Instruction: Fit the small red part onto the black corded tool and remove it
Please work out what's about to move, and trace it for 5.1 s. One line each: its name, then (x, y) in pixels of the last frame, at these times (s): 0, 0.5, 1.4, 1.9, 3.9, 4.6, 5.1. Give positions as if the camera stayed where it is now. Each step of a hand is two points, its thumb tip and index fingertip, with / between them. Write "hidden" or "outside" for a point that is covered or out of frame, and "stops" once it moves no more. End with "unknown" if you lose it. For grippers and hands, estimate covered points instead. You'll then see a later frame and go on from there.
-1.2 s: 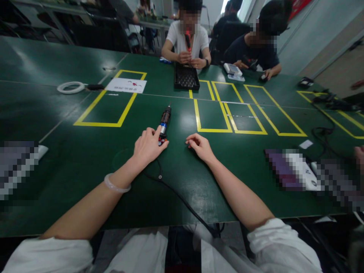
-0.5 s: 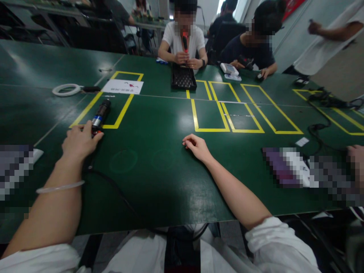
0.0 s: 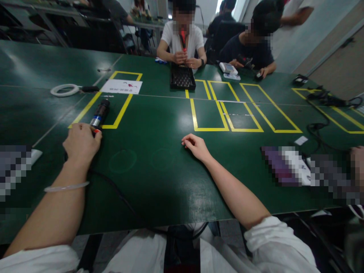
black corded electric screwdriver: (99, 117) (98, 118) (98, 118) (98, 118) (108, 118) (169, 125) (178, 127)
small red part: (96, 131) (138, 130) (179, 142) stops
left hand: (104, 132)/(95, 130) (140, 132)/(140, 129) (177, 140)/(178, 143) (180, 145)/(179, 142) (117, 137)/(104, 127) (173, 143)/(168, 131) (180, 147)/(176, 132)

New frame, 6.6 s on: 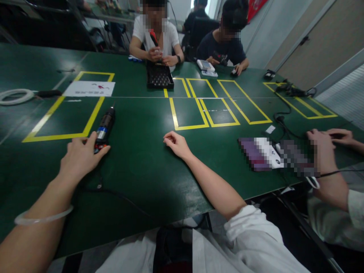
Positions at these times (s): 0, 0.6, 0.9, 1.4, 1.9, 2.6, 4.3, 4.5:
black corded electric screwdriver: (104, 129) (60, 127) (62, 128) (60, 130) (60, 130) (60, 130) (64, 130) (68, 131)
small red part: (100, 148) (67, 147) (67, 149) (85, 135) (158, 143) stops
left hand: (110, 145)/(96, 134) (78, 148)/(56, 135) (77, 150)/(62, 146) (91, 138)/(88, 135) (159, 140)/(162, 134) (159, 146)/(158, 142) (74, 153)/(63, 144) (83, 151)/(71, 145)
right hand: (165, 140)/(165, 140) (163, 140)/(163, 139) (163, 141)/(163, 141) (163, 142)/(162, 141) (158, 147)/(159, 143) stops

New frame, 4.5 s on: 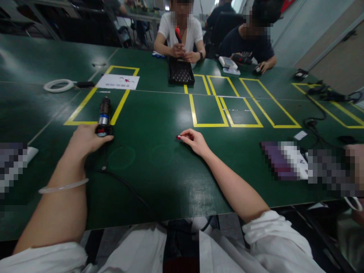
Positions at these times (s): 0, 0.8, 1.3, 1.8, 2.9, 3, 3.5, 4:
black corded electric screwdriver: (104, 116) (177, 121) (178, 121) (176, 121) (101, 114) stops
small red part: (179, 137) (182, 135) (181, 135) (175, 136) (98, 131) (99, 132) (109, 118) (179, 137)
left hand: (112, 136)/(102, 130) (179, 141)/(174, 126) (180, 141)/(175, 125) (178, 138)/(173, 124) (105, 130)/(92, 121) (107, 131)/(94, 124) (115, 122)/(112, 117) (180, 136)/(179, 135)

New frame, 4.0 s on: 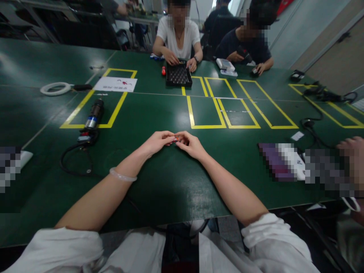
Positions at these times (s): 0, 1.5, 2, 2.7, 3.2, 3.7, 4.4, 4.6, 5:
black corded electric screwdriver: (93, 118) (93, 118) (93, 118) (93, 118) (94, 117) (118, 119) (162, 123) (168, 125) (170, 126)
left hand: (177, 138)/(176, 137) (178, 143)/(175, 140) (177, 143)/(175, 139) (174, 142)/(172, 138) (100, 134)/(82, 129) unknown

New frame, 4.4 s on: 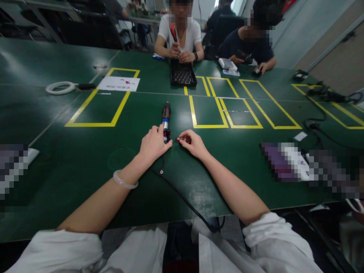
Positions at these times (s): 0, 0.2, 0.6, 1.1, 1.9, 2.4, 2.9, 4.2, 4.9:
black corded electric screwdriver: (166, 121) (171, 123) (174, 124) (174, 124) (149, 121) (106, 116) stops
small red part: (179, 140) (180, 138) (179, 140) (177, 140) (147, 138) (102, 133) (101, 131) (180, 139) (179, 139)
left hand: (171, 140)/(163, 128) (176, 143)/(169, 129) (178, 145)/(172, 131) (179, 143)/(172, 129) (153, 138)/(145, 124) (108, 132)/(97, 122) (108, 134)/(99, 130) (180, 139)/(179, 139) (180, 142)/(178, 138)

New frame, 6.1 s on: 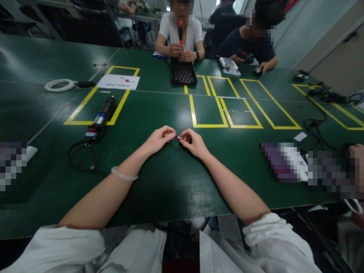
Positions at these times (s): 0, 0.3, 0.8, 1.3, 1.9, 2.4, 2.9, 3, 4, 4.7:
black corded electric screwdriver: (103, 115) (103, 115) (107, 115) (157, 120) (175, 123) (176, 122) (154, 120) (137, 119) (84, 114) (84, 116)
small red part: (179, 137) (179, 139) (179, 139) (178, 139) (179, 138) (177, 138) (151, 137) (134, 135) (80, 129) (180, 139)
left hand: (175, 135)/(175, 134) (138, 128)/(130, 118) (112, 136)/(103, 128) (161, 140)/(154, 126) (177, 144)/(173, 128) (179, 140)/(172, 127) (157, 137)/(148, 124) (141, 135)/(130, 124) (89, 127)/(79, 127) (180, 141)/(180, 140)

